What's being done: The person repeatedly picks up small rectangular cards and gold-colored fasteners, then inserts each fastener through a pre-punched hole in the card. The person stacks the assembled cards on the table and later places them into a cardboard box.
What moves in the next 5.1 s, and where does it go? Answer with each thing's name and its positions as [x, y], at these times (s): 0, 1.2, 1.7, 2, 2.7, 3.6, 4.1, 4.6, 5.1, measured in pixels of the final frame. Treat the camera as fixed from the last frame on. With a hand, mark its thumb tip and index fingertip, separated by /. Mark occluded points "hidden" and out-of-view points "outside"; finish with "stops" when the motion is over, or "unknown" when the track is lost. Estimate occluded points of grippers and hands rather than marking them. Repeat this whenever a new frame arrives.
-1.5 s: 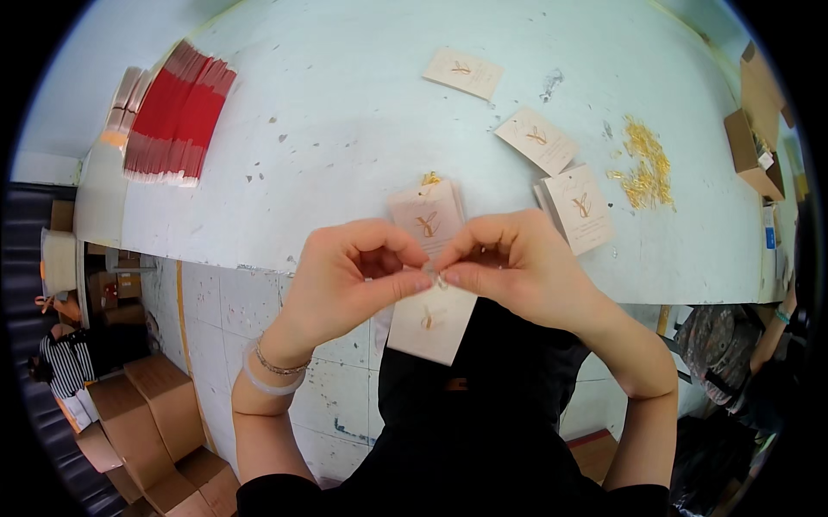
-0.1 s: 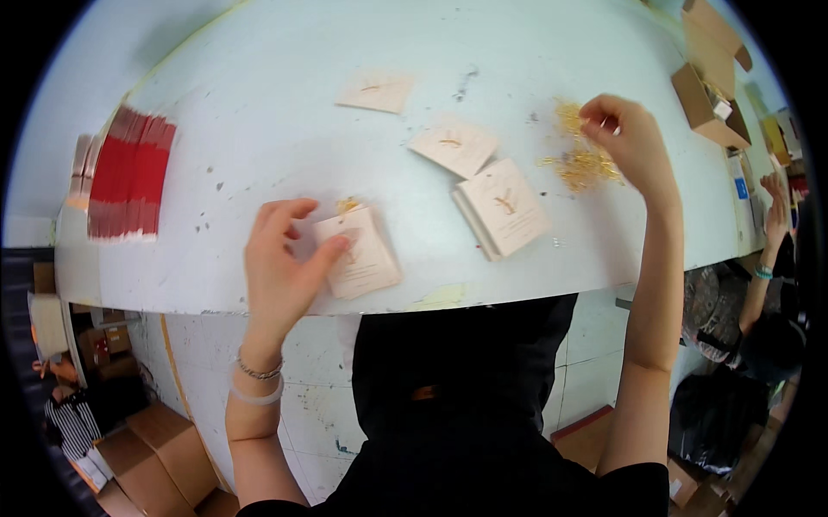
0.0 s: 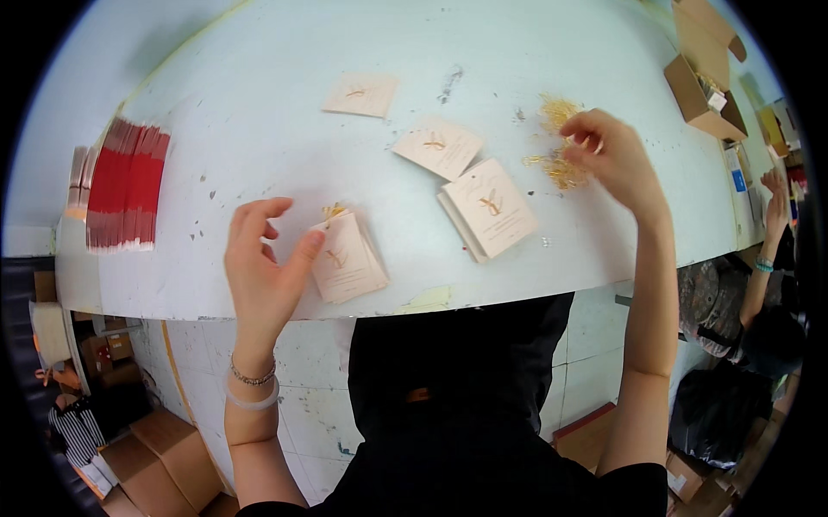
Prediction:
gold safety pin: hidden [528, 191] [535, 220] [535, 224] [533, 211] [509, 203] [520, 201] [512, 199] [550, 196]
left hand: [317, 237]/[292, 209] [515, 200]/[513, 184] [508, 228]/[518, 222] [513, 221]/[523, 226] [506, 216]/[523, 208] [490, 204]/[495, 196] [497, 214]/[512, 202] [494, 211]/[501, 175] [401, 135]/[364, 110]
right hand: [569, 151]/[569, 136] [537, 196]/[545, 197] [539, 212]/[552, 197] [536, 215]/[543, 197] [539, 201]/[544, 186] [527, 195]/[525, 185] [519, 196]/[526, 220] [528, 194]/[531, 202] [554, 187]/[553, 188]

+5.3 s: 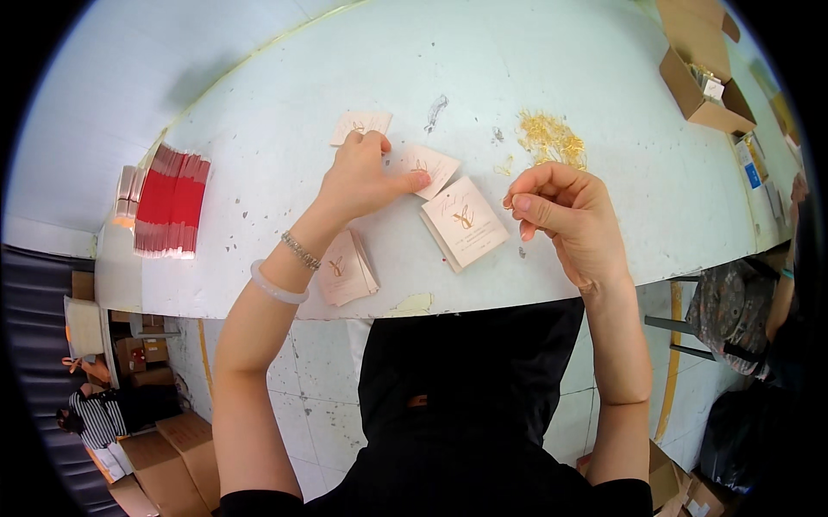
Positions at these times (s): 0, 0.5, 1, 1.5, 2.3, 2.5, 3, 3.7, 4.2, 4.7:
cream card with gold logo: [426, 168] [416, 164] [432, 188] [401, 194] [339, 295] [331, 310] [318, 270] [330, 262] stops
gold safety pin: [507, 207] [506, 189] [450, 179] [437, 182] [387, 226] [362, 266] [341, 228] [344, 227] hidden hidden
left hand: [420, 178]/[383, 159] [417, 185]/[380, 150] [417, 187]/[410, 173] [402, 199]/[394, 196] [363, 275]/[367, 253] [360, 310]/[342, 271] [339, 266]/[323, 237] [330, 263]/[308, 231] [407, 238]/[398, 211] [441, 248]/[450, 238]
right hand: [514, 198]/[512, 194] [515, 185]/[509, 181] [463, 178]/[475, 154] [451, 176]/[468, 161] [410, 213]/[404, 211] [376, 266]/[374, 261] [351, 220]/[352, 218] [495, 126]/[497, 123] [508, 176]/[508, 174] [471, 235]/[481, 212]

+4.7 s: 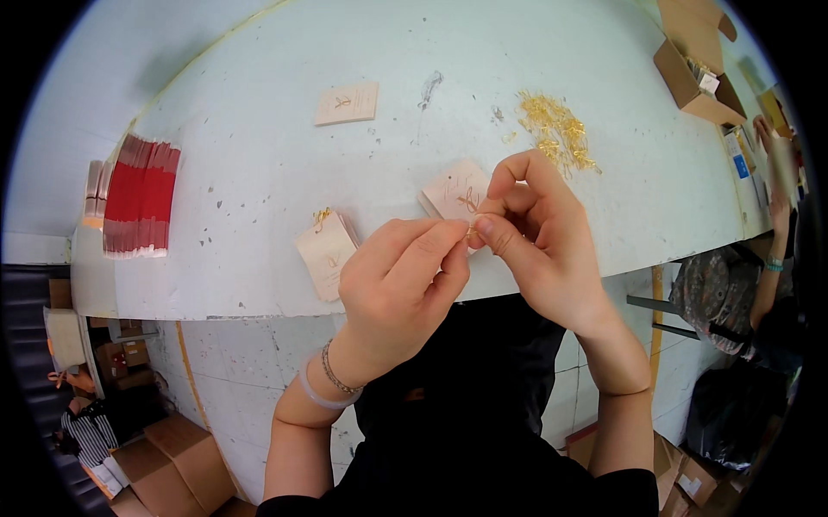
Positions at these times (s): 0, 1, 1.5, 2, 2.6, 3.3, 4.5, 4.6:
cream card with gold logo: [459, 194] [459, 194] [459, 194] [459, 194] [456, 181] [450, 175] [326, 293] [319, 285]
gold safety pin: [470, 230] [471, 231] [470, 222] [489, 209] [494, 185] [453, 152] [324, 240] [318, 231]
left hand: [447, 236]/[460, 225] [458, 243]/[461, 230] [452, 238]/[459, 220] [475, 236]/[478, 213] [446, 188]/[418, 149] [436, 181]/[427, 158] [329, 278]/[318, 258] [324, 274]/[314, 254]
right hand: [480, 220]/[492, 196] [477, 220]/[485, 236] [474, 214]/[483, 232] [489, 197]/[490, 226] [497, 178]/[504, 190] [462, 145]/[481, 165] [331, 227]/[345, 221] [326, 225]/[340, 218]

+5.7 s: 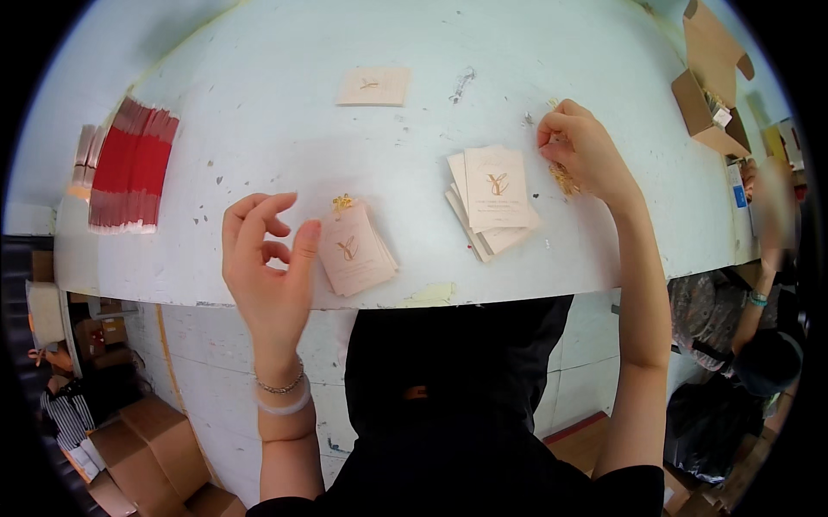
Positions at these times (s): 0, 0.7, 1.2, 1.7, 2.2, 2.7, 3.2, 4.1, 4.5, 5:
cream card with gold logo: [497, 187] [497, 187] [497, 187] [497, 187] [497, 187] [497, 187] [497, 187] [501, 196] [503, 198] [513, 177]
gold safety pin: hidden [487, 226] [490, 228] [493, 228] [491, 226] [498, 229] [520, 220] [513, 177] [518, 176] [520, 180]
left hand: [309, 227]/[296, 202] [468, 235]/[473, 227] [475, 243]/[481, 229] [475, 240]/[486, 231] [478, 235]/[483, 228] [481, 239]/[486, 231] [524, 232]/[517, 222] [485, 199]/[476, 169] [492, 204]/[489, 191] [459, 217]/[484, 197]
right hand: [547, 146]/[544, 141] [504, 223]/[501, 220] [503, 221]/[506, 231] [500, 219]/[505, 234] [505, 215]/[507, 232] [508, 209]/[510, 237] [532, 218]/[524, 225] [530, 182]/[526, 193] [531, 180]/[529, 190] [529, 179]/[536, 187]

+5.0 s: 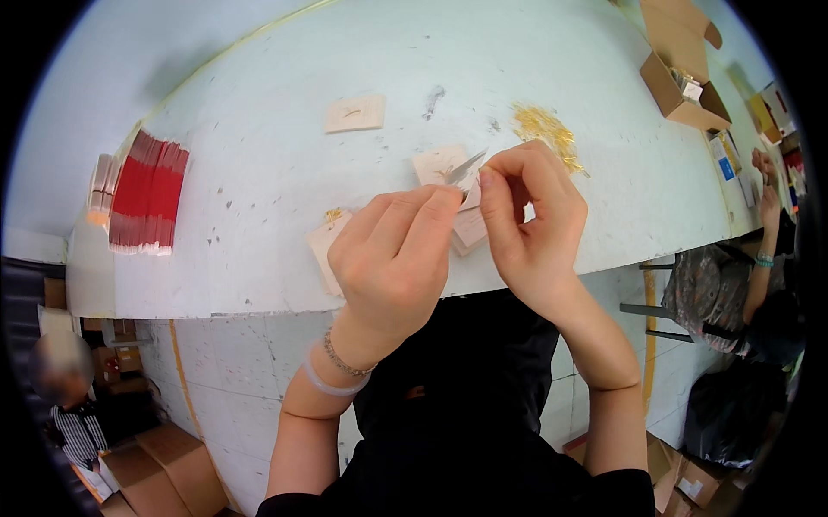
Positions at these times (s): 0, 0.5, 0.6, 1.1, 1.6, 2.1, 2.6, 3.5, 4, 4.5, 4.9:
cream card with gold logo: [466, 169] [448, 199] [433, 218] [342, 269] [343, 258] [345, 254] [371, 245] stops
gold safety pin: [480, 174] [464, 166] [449, 174] [341, 220] [343, 217] [339, 213] hidden hidden hidden hidden hidden
gold safety pin: hidden hidden hidden hidden hidden hidden hidden [516, 169] [530, 169] [520, 188] [505, 196]
left hand: [430, 211]/[444, 190] [429, 211]/[438, 190] [430, 227]/[427, 200] [347, 267]/[323, 240] [346, 256]/[326, 233] [334, 258]/[307, 231] [400, 220]/[381, 197] [504, 170]/[505, 156] [515, 169]/[521, 165] [502, 189]/[513, 184] [491, 189]/[496, 191]
right hand: [484, 171]/[491, 177] [464, 167]/[470, 169] [451, 171]/[458, 171] [344, 218]/[349, 217] [343, 209]/[348, 207] [537, 128]/[538, 124] [529, 135]/[532, 136] [529, 169]/[523, 167] [536, 177]/[532, 175] [532, 187]/[534, 190] [519, 198]/[522, 199]

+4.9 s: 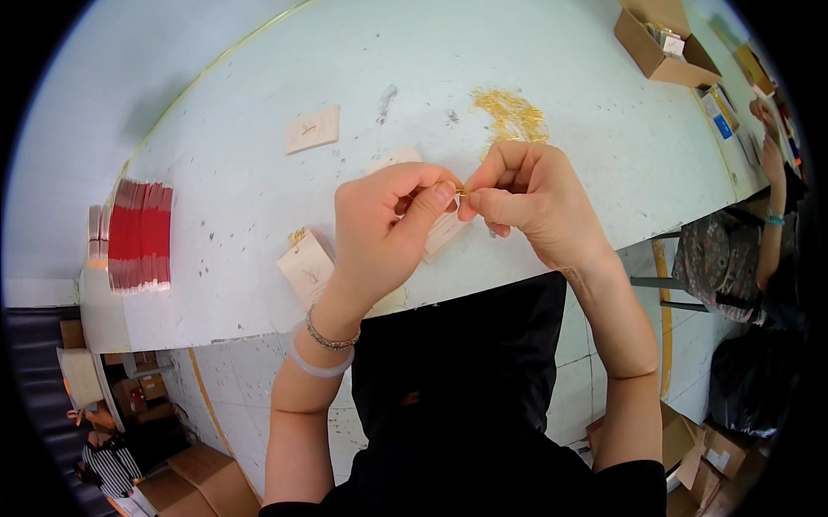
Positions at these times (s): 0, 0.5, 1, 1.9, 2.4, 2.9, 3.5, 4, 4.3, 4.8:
cream card with gold logo: [395, 160] [401, 187] [387, 165] [411, 182] [344, 254] [303, 277] [318, 274] [301, 272] stops
gold safety pin: [459, 196] [445, 189] [420, 156] [422, 147] [360, 214] [299, 237] [304, 236] hidden hidden hidden
gold safety pin: hidden hidden hidden hidden hidden hidden hidden hidden [490, 147] [441, 207]
left hand: [442, 191]/[449, 192] [384, 199]/[358, 170] [366, 174]/[361, 174] [387, 209]/[393, 192] [336, 281]/[332, 244] [302, 283]/[287, 253] [310, 281]/[293, 252] [309, 262]/[287, 233] [413, 229]/[406, 203] [425, 212]/[424, 206]
right hand: [472, 197]/[477, 198] [455, 187]/[456, 183] [430, 164]/[431, 162] [432, 155]/[421, 139] [364, 200]/[365, 196] [305, 230]/[306, 228] [321, 213]/[315, 209] [506, 153]/[506, 143] [502, 144]/[508, 145] [450, 201]/[444, 195]

